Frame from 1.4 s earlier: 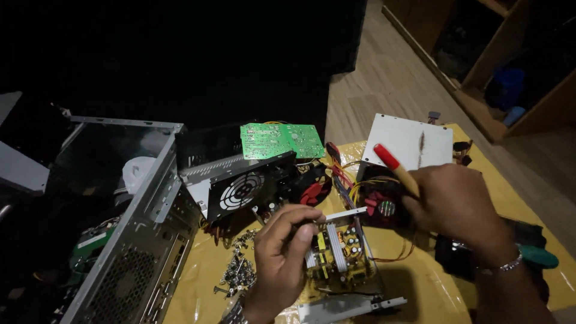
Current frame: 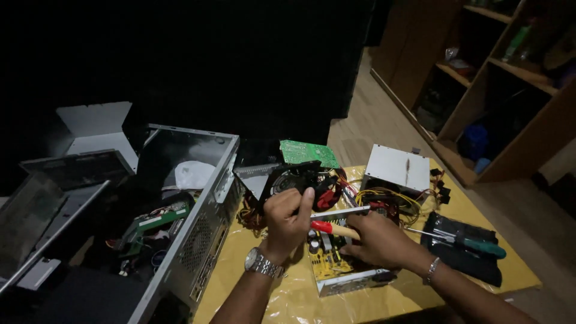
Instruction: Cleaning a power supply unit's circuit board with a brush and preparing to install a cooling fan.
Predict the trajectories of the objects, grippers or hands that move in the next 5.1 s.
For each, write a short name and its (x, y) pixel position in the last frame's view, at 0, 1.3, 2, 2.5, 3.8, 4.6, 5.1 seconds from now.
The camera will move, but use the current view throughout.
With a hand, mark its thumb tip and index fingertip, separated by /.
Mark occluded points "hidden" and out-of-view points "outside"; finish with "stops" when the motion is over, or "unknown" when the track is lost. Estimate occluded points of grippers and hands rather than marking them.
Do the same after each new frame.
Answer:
wooden paintbrush with red-tipped handle: (349, 233) (417, 218) (415, 225) (487, 258) (396, 221) (361, 237) (363, 227)
yellow and green power supply circuit board with heatsinks: (335, 250) (386, 212) (379, 234) (377, 224) (368, 219) (375, 216) (378, 219)
open metal power supply casing tray: (347, 252) (346, 256) (327, 257) stops
left hand: (311, 191)/(304, 217) (355, 222)/(356, 236) (365, 231)/(363, 236) (360, 226)/(351, 240) (351, 216)/(372, 218) (333, 212)/(346, 233) (331, 215)/(369, 222)
right hand: (343, 252)/(350, 237) (403, 216)/(398, 206) (391, 238)/(388, 239) (479, 239)/(445, 241) (379, 233)/(374, 214) (355, 247)/(344, 233) (353, 229)/(347, 224)

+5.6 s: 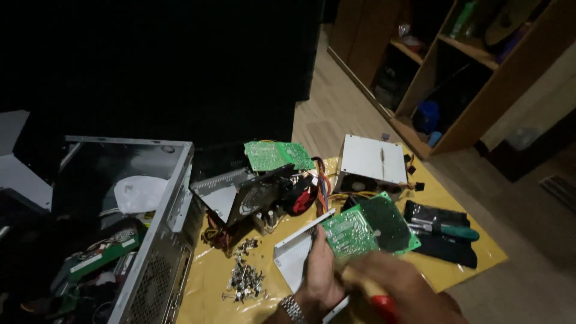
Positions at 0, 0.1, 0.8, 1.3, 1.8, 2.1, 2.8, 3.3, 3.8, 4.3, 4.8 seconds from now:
wooden paintbrush with red-tipped handle: (362, 283) (399, 242) (354, 301) (331, 262) (349, 284) (366, 290) (390, 244) (371, 241) (343, 247) (349, 243) (369, 239)
yellow and green power supply circuit board with heatsinks: (369, 230) (362, 235) (369, 238) (372, 234) (369, 235) (368, 234) (360, 232) (359, 241) (365, 236) (360, 236) (358, 236)
left hand: (318, 224)/(339, 231) (321, 223)/(360, 214) (316, 228)/(342, 230) (322, 228)/(335, 234) (321, 223)/(356, 241) (320, 223)/(342, 226) (321, 222)/(357, 217) (316, 226)/(323, 222) (321, 234)/(333, 237) (326, 241)/(335, 230) (316, 230)/(329, 219)
right hand: (360, 285)/(348, 258) (378, 262)/(375, 235) (352, 293)/(335, 270) (338, 250)/(328, 242) (351, 267)/(345, 262) (361, 292)/(346, 249) (380, 254)/(378, 228) (358, 252)/(345, 225) (339, 268)/(320, 239) (338, 256)/(323, 249) (357, 263)/(343, 255)

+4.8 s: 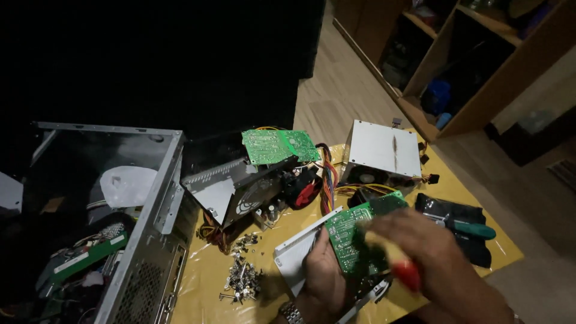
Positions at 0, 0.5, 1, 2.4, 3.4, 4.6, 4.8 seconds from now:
wooden paintbrush with red-tipped handle: (385, 248) (391, 271) (384, 291) (422, 266) (416, 231) (386, 287) (414, 270)
yellow and green power supply circuit board with heatsinks: (367, 234) (372, 231) (373, 237) (372, 231) (340, 250) (336, 251) (341, 255)
left hand: (322, 228)/(336, 214) (321, 230)/(338, 217) (323, 226)/(352, 223) (368, 230)/(382, 257) (310, 234)/(349, 218) (326, 244)/(349, 249) (331, 252)/(345, 236)
right hand: (370, 275)/(355, 263) (374, 289)/(358, 256) (375, 293)/(364, 259) (407, 286)/(406, 294) (404, 240)/(397, 221) (379, 275)/(375, 283) (399, 269)/(396, 265)

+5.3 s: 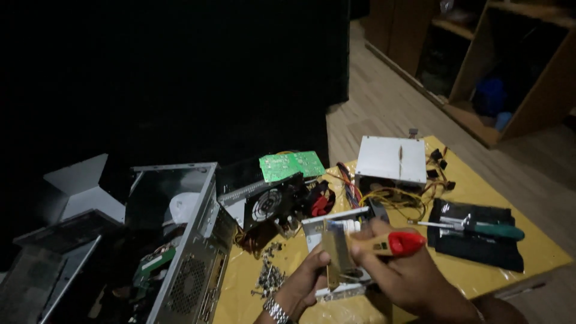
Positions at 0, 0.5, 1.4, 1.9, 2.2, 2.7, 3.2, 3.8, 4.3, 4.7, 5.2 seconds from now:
wooden paintbrush with red-tipped handle: (369, 248) (359, 282) (384, 242) (371, 251) (365, 261) (364, 243) (368, 234) (380, 220) (375, 232) (376, 229) (380, 225)
yellow and green power supply circuit board with heatsinks: (345, 256) (335, 242) (326, 239) (325, 243) (322, 244) (325, 244) (328, 243) (319, 237) stops
left hand: (331, 251)/(352, 236) (312, 231)/(347, 233) (292, 227)/(339, 223) (297, 233)/(344, 234) (292, 232)/(338, 231) (290, 234)/(329, 233) (293, 233)/(333, 227) (282, 228)/(333, 218) (281, 230)/(327, 220) (283, 228)/(331, 227) (278, 230)/(337, 219)
right hand: (355, 245)/(353, 251) (341, 280)/(347, 275) (369, 247)/(369, 239) (359, 247)/(355, 251) (353, 257)/(349, 265) (353, 242)/(352, 251) (354, 231)/(351, 243) (369, 224)/(365, 228) (369, 224)/(363, 231) (362, 233)/(358, 242) (371, 224)/(369, 232)

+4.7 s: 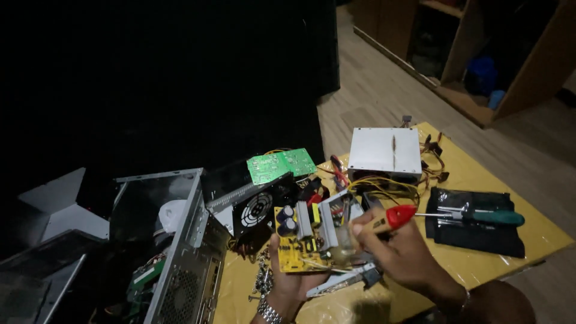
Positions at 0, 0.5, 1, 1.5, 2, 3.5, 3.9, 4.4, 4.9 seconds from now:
wooden paintbrush with red-tipped handle: (370, 230) (374, 226) (369, 234) (367, 223) (364, 234) (352, 234) (341, 262) (359, 246) (357, 249)
yellow and green power supply circuit board with heatsinks: (314, 238) (312, 242) (311, 246) (308, 247) (310, 246) (314, 245) (315, 251) (315, 245) (313, 246)
left hand: (274, 235)/(324, 229) (269, 239)/(329, 222) (270, 241)/(323, 219) (268, 240)/(329, 221) (267, 239)/(326, 215) (279, 242)/(330, 233) (284, 245)/(328, 236) (283, 244)/(329, 235) (278, 244)/(326, 231)
right hand: (355, 236)/(352, 245) (364, 226)/(363, 233) (362, 230)/(359, 239) (359, 221)/(354, 228) (351, 224)/(353, 234) (334, 236)/(341, 245) (332, 249)/(339, 266) (343, 251)/(340, 258) (340, 251)/(339, 255)

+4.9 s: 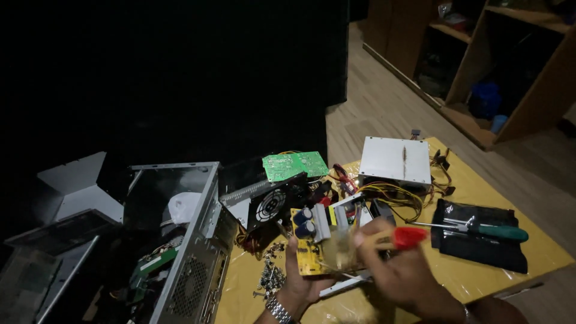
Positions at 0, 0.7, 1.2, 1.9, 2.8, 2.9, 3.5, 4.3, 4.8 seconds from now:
wooden paintbrush with red-tipped handle: (373, 244) (356, 276) (377, 236) (372, 237) (449, 263) (453, 266) (451, 281) (456, 275) (453, 274)
yellow and green power supply circuit board with heatsinks: (325, 241) (329, 245) (330, 248) (331, 248) (343, 245) (346, 247) (367, 252) (376, 255) (362, 253)
left hand: (293, 237)/(338, 229) (300, 240)/(340, 237) (303, 243)/(344, 234) (303, 241)/(344, 233) (328, 234)/(351, 230) (337, 240)/(354, 232) (394, 256)/(354, 221) (393, 254)/(355, 223) (357, 291)/(338, 269)
right hand: (356, 245)/(354, 249) (339, 276)/(342, 287) (366, 225)/(365, 237) (367, 216)/(367, 230) (453, 265)/(443, 249) (462, 266)/(455, 247) (466, 306)/(467, 281) (454, 300)/(459, 285) (393, 303)/(397, 293)

